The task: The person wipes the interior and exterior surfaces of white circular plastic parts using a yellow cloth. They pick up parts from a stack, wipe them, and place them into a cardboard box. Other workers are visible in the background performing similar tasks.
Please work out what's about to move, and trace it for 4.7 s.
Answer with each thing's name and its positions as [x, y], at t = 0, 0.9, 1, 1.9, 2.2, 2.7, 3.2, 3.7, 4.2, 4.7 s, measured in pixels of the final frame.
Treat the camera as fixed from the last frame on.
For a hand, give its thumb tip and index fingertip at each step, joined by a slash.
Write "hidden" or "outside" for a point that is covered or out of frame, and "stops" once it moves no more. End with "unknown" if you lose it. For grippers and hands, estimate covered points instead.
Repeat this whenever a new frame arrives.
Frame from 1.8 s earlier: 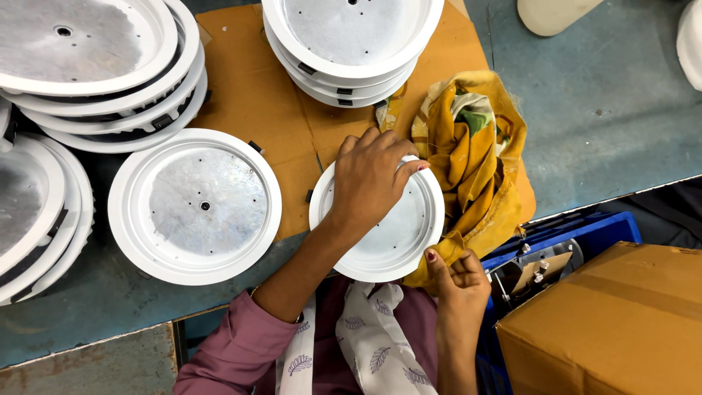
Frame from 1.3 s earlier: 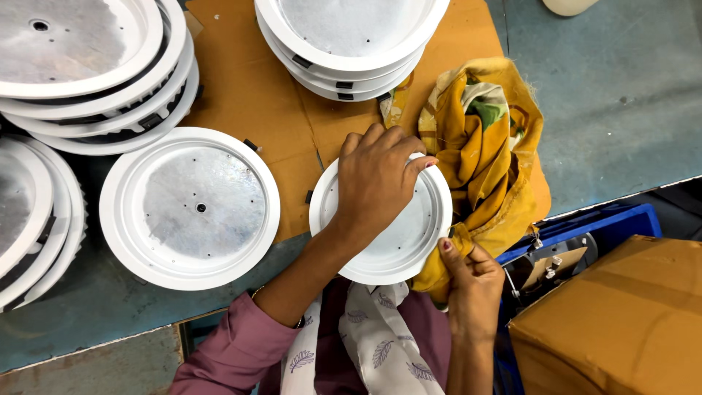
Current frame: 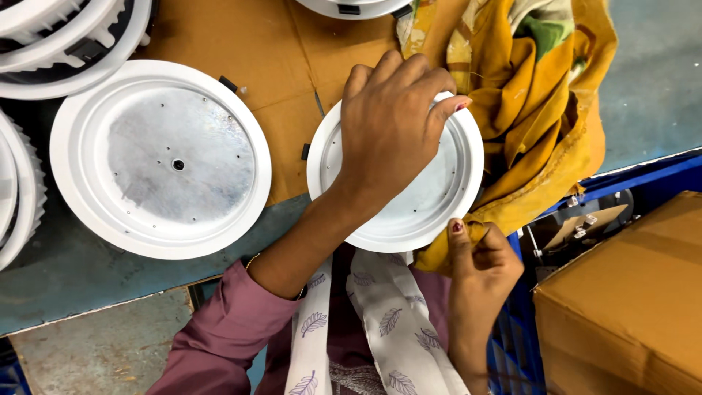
yellow cloth: [532, 121] [533, 117] [537, 114] [534, 121] [532, 122] [527, 126] [519, 138] [548, 233] [649, 333] [670, 298]
white circular plastic part: [395, 173] [395, 174] [395, 173] [394, 174] [394, 174] [394, 171] [392, 177] [397, 206] stops
left hand: [467, 101]/[448, 91] [469, 100]/[448, 89] [470, 103]/[448, 91] [470, 103]/[450, 88] [470, 103]/[452, 82] [467, 101]/[450, 83] [463, 100]/[449, 83] [626, 313]/[656, 236] outside outside
right hand: [457, 220]/[455, 240] [462, 217]/[458, 235] [459, 219]/[456, 240] [461, 217]/[459, 240] [414, 244]/[422, 268] [406, 242]/[409, 261] [443, 299]/[453, 287] [582, 310]/[568, 284] outside [646, 334]/[599, 286]

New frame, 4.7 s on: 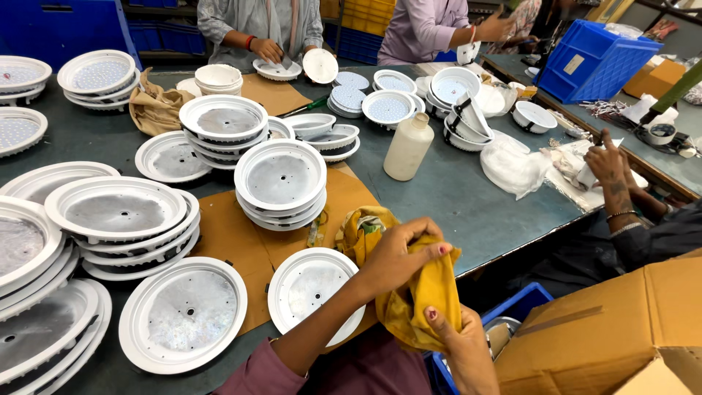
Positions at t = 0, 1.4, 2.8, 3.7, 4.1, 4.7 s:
yellow cloth: [411, 280] [414, 208] stops
white circular plastic part: [316, 296] [320, 269] stops
left hand: [444, 247]/[437, 245] [347, 215]/[354, 216] [345, 218]/[350, 220] [356, 241]/[352, 241] [357, 247]/[344, 249] [343, 224]/[331, 234]
right hand: [433, 311]/[422, 307] [447, 115]/[448, 115] [426, 128]/[430, 118] [421, 127]/[427, 120] stops

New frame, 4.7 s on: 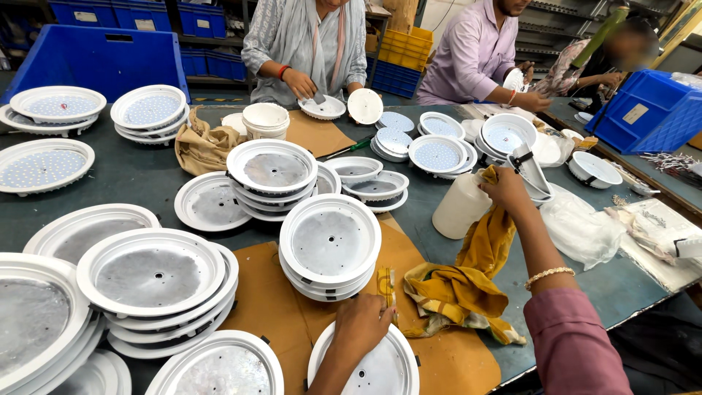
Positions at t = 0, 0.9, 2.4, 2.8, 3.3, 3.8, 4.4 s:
yellow cloth: [466, 278] [470, 277] [475, 312] [471, 318] [465, 329] stops
right hand: [481, 187]/[489, 173] [481, 186]/[489, 175] [514, 311]/[518, 311] [472, 364]/[473, 349] [451, 392]/[450, 380] [448, 381]/[447, 374] [441, 389]/[444, 380]

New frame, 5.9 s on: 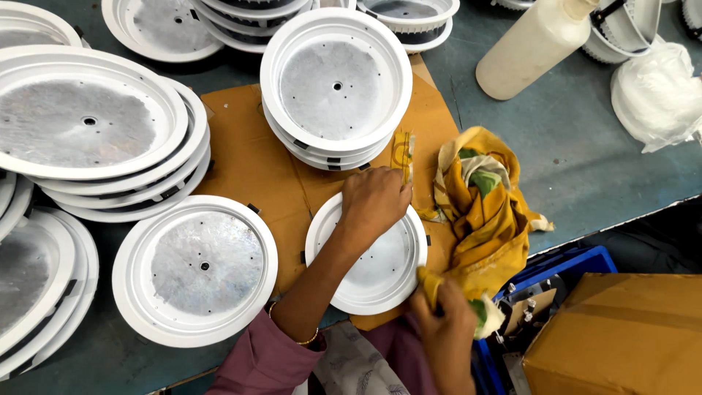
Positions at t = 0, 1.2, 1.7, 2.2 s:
yellow cloth: [485, 219] [469, 231] [468, 224] [477, 217]
right hand: [418, 294]/[425, 275] [423, 293]/[429, 285] [421, 283]/[426, 270] [422, 262]/[431, 257]

